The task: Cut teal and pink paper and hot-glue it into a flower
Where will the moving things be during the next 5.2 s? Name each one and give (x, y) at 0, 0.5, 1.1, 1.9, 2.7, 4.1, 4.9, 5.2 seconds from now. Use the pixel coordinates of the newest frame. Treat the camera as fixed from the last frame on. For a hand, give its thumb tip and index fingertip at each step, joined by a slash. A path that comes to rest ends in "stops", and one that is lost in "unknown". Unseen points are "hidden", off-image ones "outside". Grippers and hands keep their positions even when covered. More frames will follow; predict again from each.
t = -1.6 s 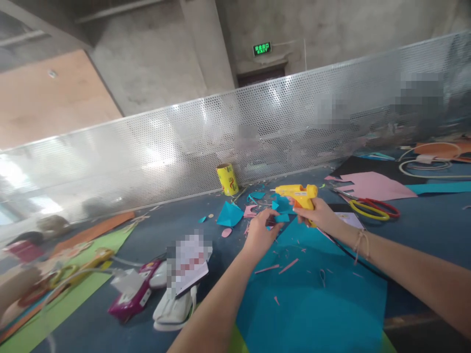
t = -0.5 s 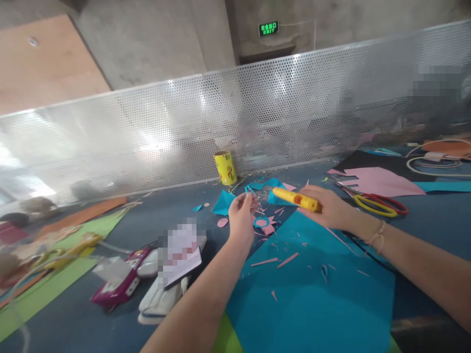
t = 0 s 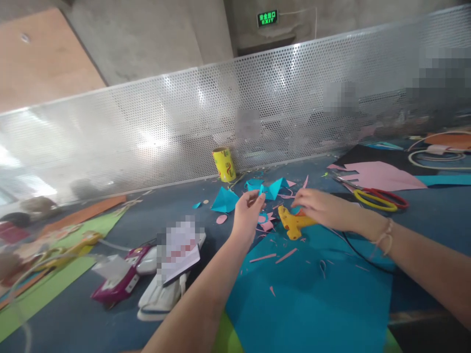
small teal paper piece: (261, 191) (265, 192) (294, 207) (312, 192) (331, 176) stops
pink and teal paper flower: (263, 221) (263, 221) (263, 221) (263, 221) hidden (264, 241) (272, 247) (277, 249)
left hand: (263, 195)/(260, 193) (268, 198)/(264, 195) (295, 225)/(295, 205) (253, 201)/(260, 195) unknown
right hand: (304, 208)/(295, 211) (337, 186)/(328, 186) (300, 204)/(297, 208) (299, 209)/(291, 205) (326, 172)/(323, 169) stops

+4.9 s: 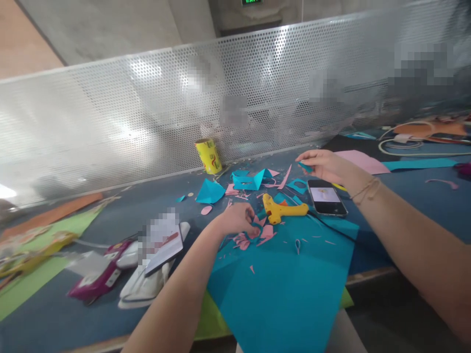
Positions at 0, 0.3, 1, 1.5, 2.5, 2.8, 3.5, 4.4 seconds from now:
small teal paper piece: (305, 168) (306, 165) (291, 176) (291, 169) (293, 166) (274, 189) (293, 162) (295, 165)
pink and teal paper flower: (254, 232) (259, 233) (258, 198) (257, 196) (256, 192) (248, 185) (249, 187) (256, 200)
left hand: (256, 237)/(255, 221) (259, 236)/(261, 220) (261, 200)/(254, 193) (259, 197)/(253, 192) (258, 193)/(249, 193) (251, 189)/(244, 186) (252, 189)/(243, 191) (261, 198)/(255, 193)
right hand: (301, 163)/(298, 161) (302, 162)/(299, 159) (291, 172)/(287, 169) (293, 167)/(289, 163) (296, 163)/(295, 159) (278, 188)/(277, 184) (298, 162)/(297, 157) (297, 164)/(297, 160)

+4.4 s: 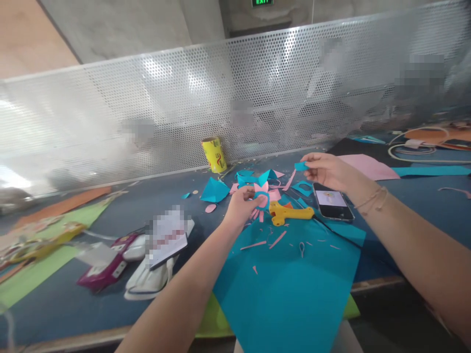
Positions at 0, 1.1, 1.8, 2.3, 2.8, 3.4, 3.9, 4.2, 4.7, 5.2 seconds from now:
small teal paper piece: (301, 167) (323, 147) (306, 162) (306, 165) (309, 175) (304, 173) (302, 174) (292, 176) (279, 190) (275, 197)
pink and teal paper flower: (261, 200) (266, 204) (267, 203) (264, 199) (262, 197) (258, 193) (256, 194) (259, 198) (271, 212) (275, 215)
left hand: (266, 199)/(259, 194) (267, 210)/(266, 198) (270, 203)/(265, 204) (266, 203)/(262, 194) (264, 201)/(255, 188) (262, 196)/(252, 184) (258, 196)/(248, 190) (262, 197)/(255, 191) (274, 212)/(269, 199) (279, 218)/(271, 202)
right hand: (304, 166)/(303, 162) (328, 148)/(328, 140) (310, 163)/(309, 155) (309, 165)/(305, 156) (316, 175)/(314, 168) (309, 172)/(307, 167) (305, 174)/(303, 168) (297, 176)/(296, 170) (283, 189)/(278, 183) (280, 196)/(272, 194)

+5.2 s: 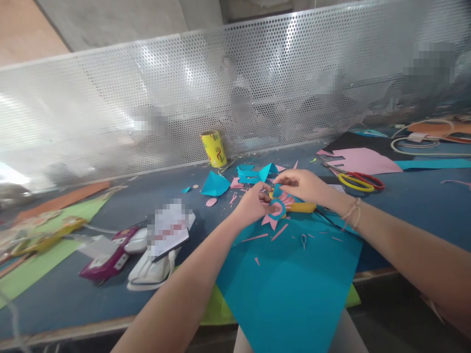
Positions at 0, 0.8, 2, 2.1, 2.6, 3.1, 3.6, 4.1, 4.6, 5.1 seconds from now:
pink and teal paper flower: (277, 208) (275, 209) (276, 208) (277, 209) (276, 210) (276, 207) (278, 206) (273, 198) stops
left hand: (281, 211)/(272, 195) (279, 205)/(276, 195) (280, 205)/(276, 201) (280, 205)/(277, 200) (281, 206)/(277, 198) (282, 204)/(276, 196) (282, 203)/(276, 192) (274, 193)/(266, 180) (271, 193)/(263, 180) (275, 194)/(269, 184)

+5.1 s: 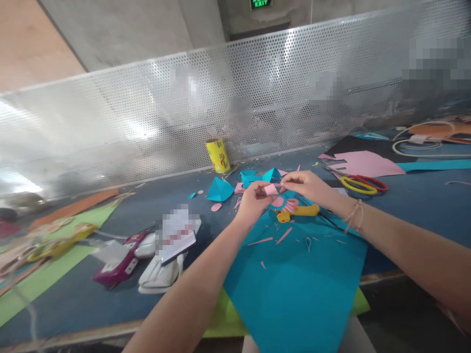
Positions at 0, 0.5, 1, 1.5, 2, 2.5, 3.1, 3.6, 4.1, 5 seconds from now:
small teal paper piece: (288, 194) (289, 190) (283, 185) (285, 190) (294, 204) (290, 203) (290, 223) (265, 224) stops
pink and teal paper flower: (278, 201) (276, 198) (272, 196) (273, 198) (281, 208) (280, 208) (275, 219) (276, 221) stops
left hand: (279, 198)/(272, 188) (277, 192)/(271, 191) (272, 187)/(268, 189) (274, 191)/(270, 192) (285, 201)/(280, 200) (286, 202)/(281, 201) (283, 209)/(276, 210) (266, 193)/(264, 192) (262, 192)/(265, 192) (273, 218)/(274, 211)
right hand: (283, 186)/(281, 190) (292, 178)/(283, 171) (287, 183)/(278, 180) (288, 189)/(285, 186) (298, 207)/(293, 199) (294, 210)/(294, 205) (312, 163)/(316, 171) (310, 161)/(311, 170) (300, 174)/(302, 180) (282, 214)/(278, 213)

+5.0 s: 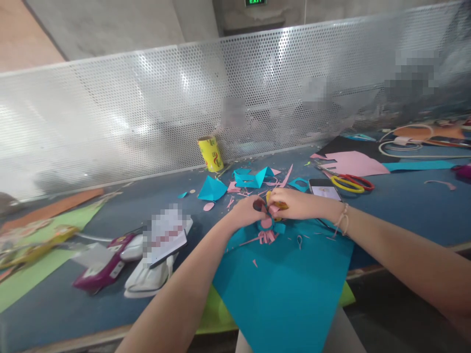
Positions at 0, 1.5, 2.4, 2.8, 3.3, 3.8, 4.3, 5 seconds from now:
yellow hot glue gun: (279, 205) (277, 206) (286, 182) (288, 180) (292, 177) (290, 179) (291, 179) (334, 144)
pink and teal paper flower: (266, 224) (259, 210) (264, 213) stops
left hand: (266, 217)/(267, 210) (251, 209)/(255, 208) (259, 205)/(261, 201) (258, 208)/(262, 204) (255, 204)/(256, 201) (263, 196)/(261, 196) (260, 197)/(261, 198) (236, 198)/(238, 198)
right hand: (275, 213)/(271, 212) (287, 215)/(284, 210) (286, 194)/(288, 196) (281, 193)/(284, 193) (284, 186)/(292, 193) (284, 185)/(289, 193) (284, 188)/(288, 193) (326, 144)/(324, 154)

